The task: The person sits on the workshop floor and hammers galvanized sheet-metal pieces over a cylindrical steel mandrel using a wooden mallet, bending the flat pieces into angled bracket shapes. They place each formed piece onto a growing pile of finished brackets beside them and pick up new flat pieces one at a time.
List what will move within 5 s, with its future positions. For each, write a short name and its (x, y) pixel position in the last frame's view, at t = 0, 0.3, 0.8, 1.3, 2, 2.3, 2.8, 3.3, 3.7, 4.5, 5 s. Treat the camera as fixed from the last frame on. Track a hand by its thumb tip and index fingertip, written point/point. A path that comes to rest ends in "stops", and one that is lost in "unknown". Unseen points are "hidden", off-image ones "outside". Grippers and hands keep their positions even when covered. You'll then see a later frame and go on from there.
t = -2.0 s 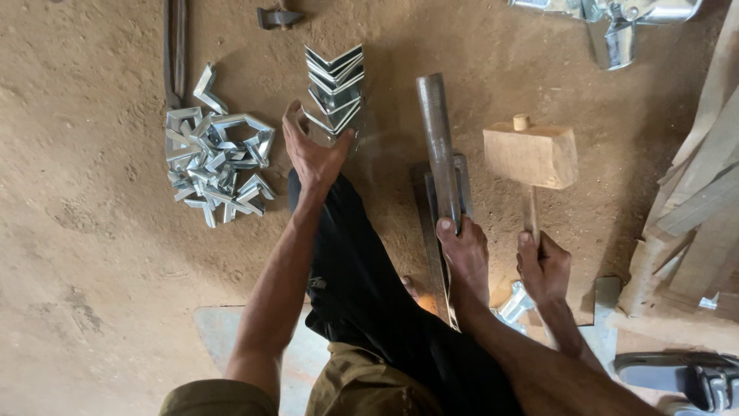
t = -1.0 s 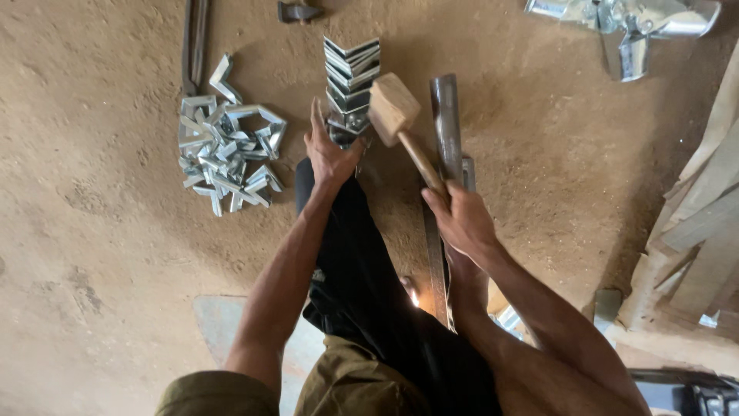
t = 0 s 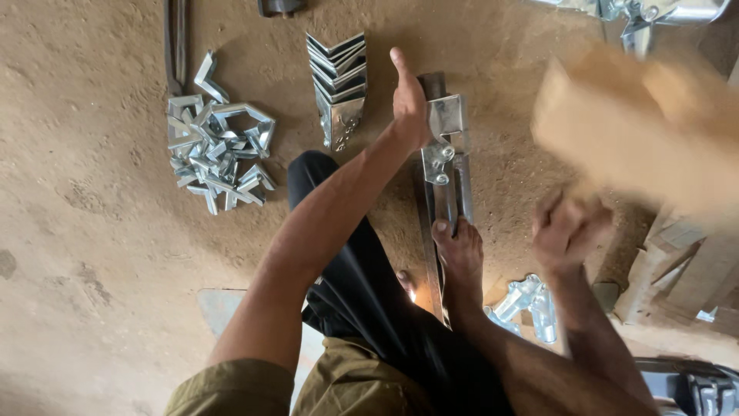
wooden mallet: (641, 133) (604, 78) (502, 99) (563, 122) (570, 153) (697, 385) (544, 134) (606, 175) (557, 157) (676, 171) (729, 329)
galvanized sheet-metal piece: (443, 135) (436, 133) (436, 121) (441, 124) (455, 108) (453, 110) (444, 110) (447, 110) (448, 108) stops
left hand: (393, 52)/(426, 75) (392, 47)/(443, 69) (409, 32)/(475, 55) (463, 90)/(445, 94) (412, 80)/(421, 84) (401, 88)/(415, 107) (414, 75)/(458, 87) (422, 69)/(465, 95) (421, 95)/(441, 96) (407, 69)/(472, 89) (415, 82)/(437, 97)
right hand: (572, 186)/(544, 197) (546, 174)/(530, 197) (515, 160)/(511, 186) (545, 191)/(529, 220) (548, 227)/(536, 242) (460, 237)/(473, 223) (527, 218)/(521, 238) (554, 210)/(526, 207) (543, 217)/(535, 236) (571, 250)/(557, 253) (645, 309)/(608, 282)

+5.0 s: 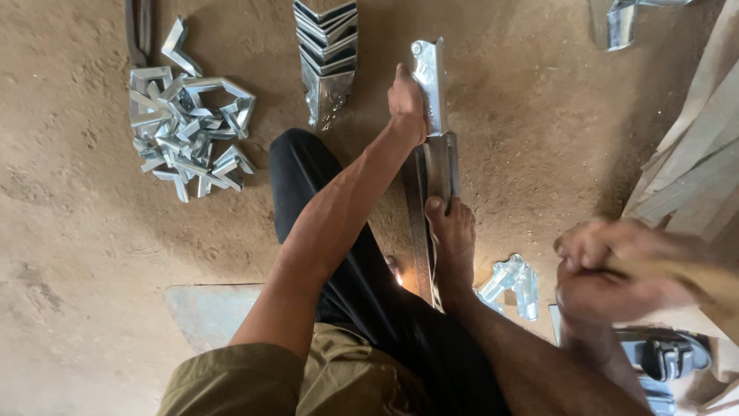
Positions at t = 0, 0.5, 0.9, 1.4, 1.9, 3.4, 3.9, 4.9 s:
wooden mallet: (704, 289) (515, 145) (677, 118) hidden hidden (604, 122) (481, 69) (543, 145)
galvanized sheet-metal piece: (430, 87) (432, 85) (434, 86) (449, 81) (458, 103) (569, 263) stops
galvanized sheet-metal piece: (327, 98) (327, 98) (327, 98) hidden hidden (427, 117) (417, 111) (424, 76)
left hand: (399, 62)/(419, 80) (401, 54)/(428, 70) (404, 55)/(465, 73) (401, 33)/(447, 52) (511, 130)/(498, 75) (372, 35)/(417, 64) (384, 19)/(445, 45) (420, 50)/(412, 26)
right hand: (627, 276)/(593, 253) (499, 214)/(495, 233) (603, 222)/(575, 223) (480, 191)/(470, 195) (427, 177)/(433, 191) (523, 161)/(506, 169) (490, 154)/(491, 166) (528, 206)/(513, 233)

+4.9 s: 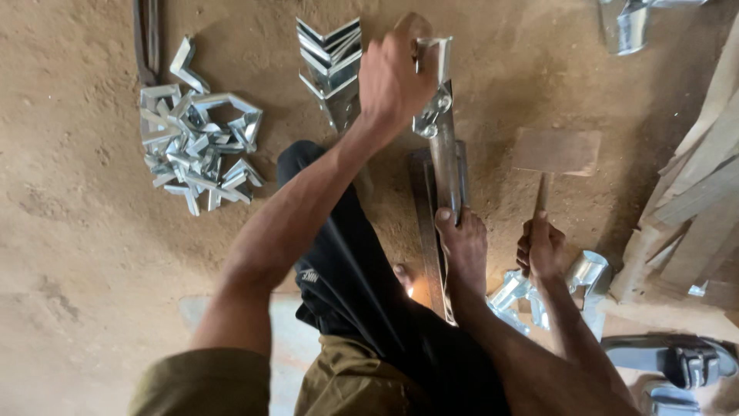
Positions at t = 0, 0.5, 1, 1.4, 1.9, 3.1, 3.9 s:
wooden mallet: (557, 151) (563, 157) (553, 143) (660, 268) (590, 131) (611, 214) (523, 143)
galvanized sheet-metal piece: (433, 87) (439, 63) (445, 96) (445, 98) (434, 107) (439, 97) (438, 97)
left hand: (429, 61)/(420, 36) (435, 112)/(471, 101) (409, 70)/(401, 75) (389, 72)/(422, 95) (402, 70)/(448, 84) (406, 65)/(452, 83) (417, 71)/(450, 78)
right hand: (542, 214)/(527, 242) (547, 219)/(532, 244) (537, 213)/(525, 234) (521, 215)/(518, 204) (533, 213)/(516, 223) (535, 228)/(520, 232) (512, 213)/(504, 233)

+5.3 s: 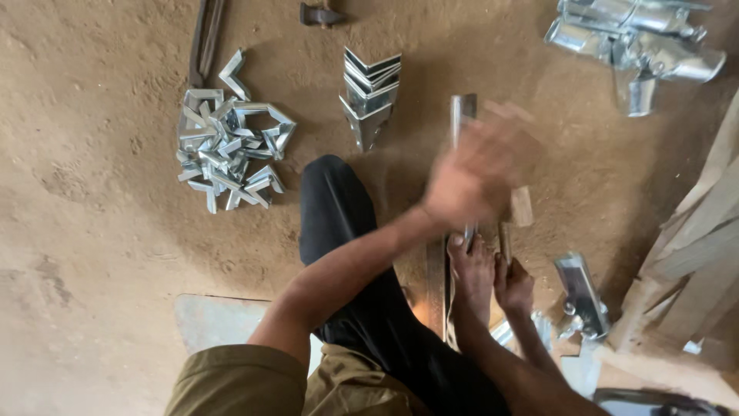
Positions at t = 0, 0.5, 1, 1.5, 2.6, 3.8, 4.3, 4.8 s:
wooden mallet: (517, 206) (548, 193) (597, 209) (540, 107) (557, 172) (535, 207) (628, 206) (540, 151)
galvanized sheet-metal piece: (366, 124) (416, 164) (458, 162) (446, 156) (460, 143) (459, 132) (453, 138) (456, 131)
left hand: (500, 181)/(525, 146) (421, 154)/(391, 106) (418, 83)/(427, 112) (418, 73)/(456, 101) (469, 109)/(460, 110) (418, 103)/(432, 126) (431, 100)/(474, 124) (434, 101)/(485, 119)
right hand: (500, 258)/(502, 267) (530, 253)/(519, 268) (548, 221)/(533, 235) (528, 200)/(519, 213) (537, 232)/(519, 257) (518, 242)/(513, 242) (550, 253)/(530, 264) (526, 222)/(518, 247)

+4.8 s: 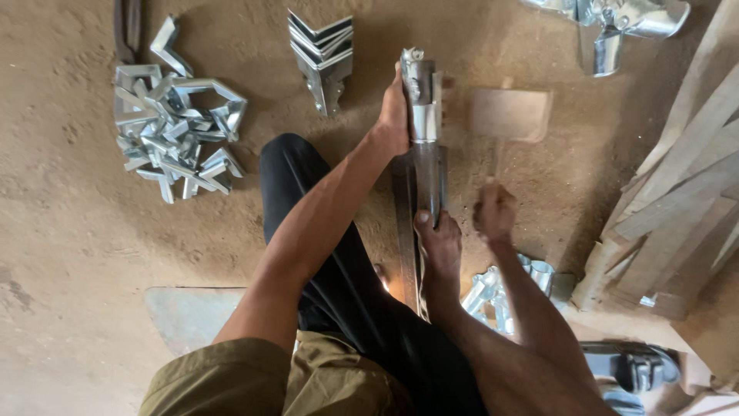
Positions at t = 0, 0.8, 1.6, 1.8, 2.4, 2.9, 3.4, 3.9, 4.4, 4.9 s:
wooden mallet: (508, 114) (494, 138) (505, 145) (644, 153) (627, 200) (474, 203) (481, 154) (603, 159) (533, 171) (524, 70)
galvanized sheet-metal piece: (421, 97) (427, 100) (424, 100) (422, 104) (424, 105) (562, 188) (555, 325) hidden hidden hidden
galvanized sheet-metal piece: (326, 84) (326, 84) (326, 84) (326, 84) (326, 84) (326, 84) (315, 77) (423, 131) (414, 129) (411, 123)
left hand: (396, 66)/(450, 83) (393, 70)/(425, 90) (387, 67)/(430, 90) (380, 71)/(446, 85) (397, 62)/(442, 99) (533, 106)/(525, 82) (341, 81)/(253, 37) (391, 55)/(393, 73) (368, 45)/(406, 74) (381, 30)/(437, 64)
right hand: (496, 189)/(489, 215) (491, 214)/(483, 231) (495, 219)/(488, 237) (532, 243)/(523, 231) (495, 204)/(494, 216) (470, 220)/(477, 233) (482, 221)/(479, 240) (539, 206)/(524, 208) (497, 176)/(486, 194) (499, 161)/(484, 172)

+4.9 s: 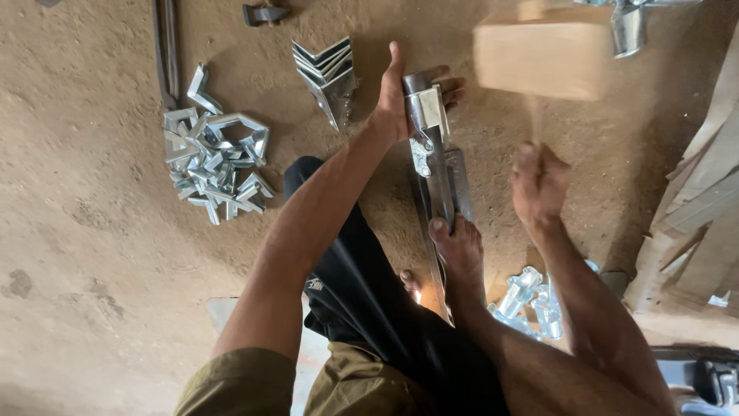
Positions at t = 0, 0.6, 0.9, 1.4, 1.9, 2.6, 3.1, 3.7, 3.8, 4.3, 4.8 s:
wooden mallet: (540, 58) (516, 67) (542, 152) (565, 142) (695, 379) (575, 181) (542, 112) (601, 213) (505, 139) (539, 140) (684, 126)
galvanized sheet-metal piece: (427, 127) (436, 114) (418, 70) (438, 104) (438, 104) (430, 108) (434, 101) (442, 100) (439, 100) stops
left hand: (387, 42)/(451, 64) (382, 39)/(455, 53) (438, 78)/(416, 66) (391, 77)/(387, 76) (387, 80)/(405, 93) (397, 78)/(446, 90) (400, 81)/(451, 87) (404, 70)/(448, 96) (402, 76)/(443, 80) (404, 89)/(411, 107) (404, 74)/(468, 92)
right hand: (523, 156)/(509, 169) (514, 151)/(503, 179) (536, 220)/(526, 246) (548, 213)/(533, 237) (454, 228)/(468, 219) (545, 218)/(515, 222) (527, 190)/(520, 215) (524, 234)/(521, 235) (528, 224)/(524, 238) (525, 214)/(521, 235) (581, 238)/(567, 230)

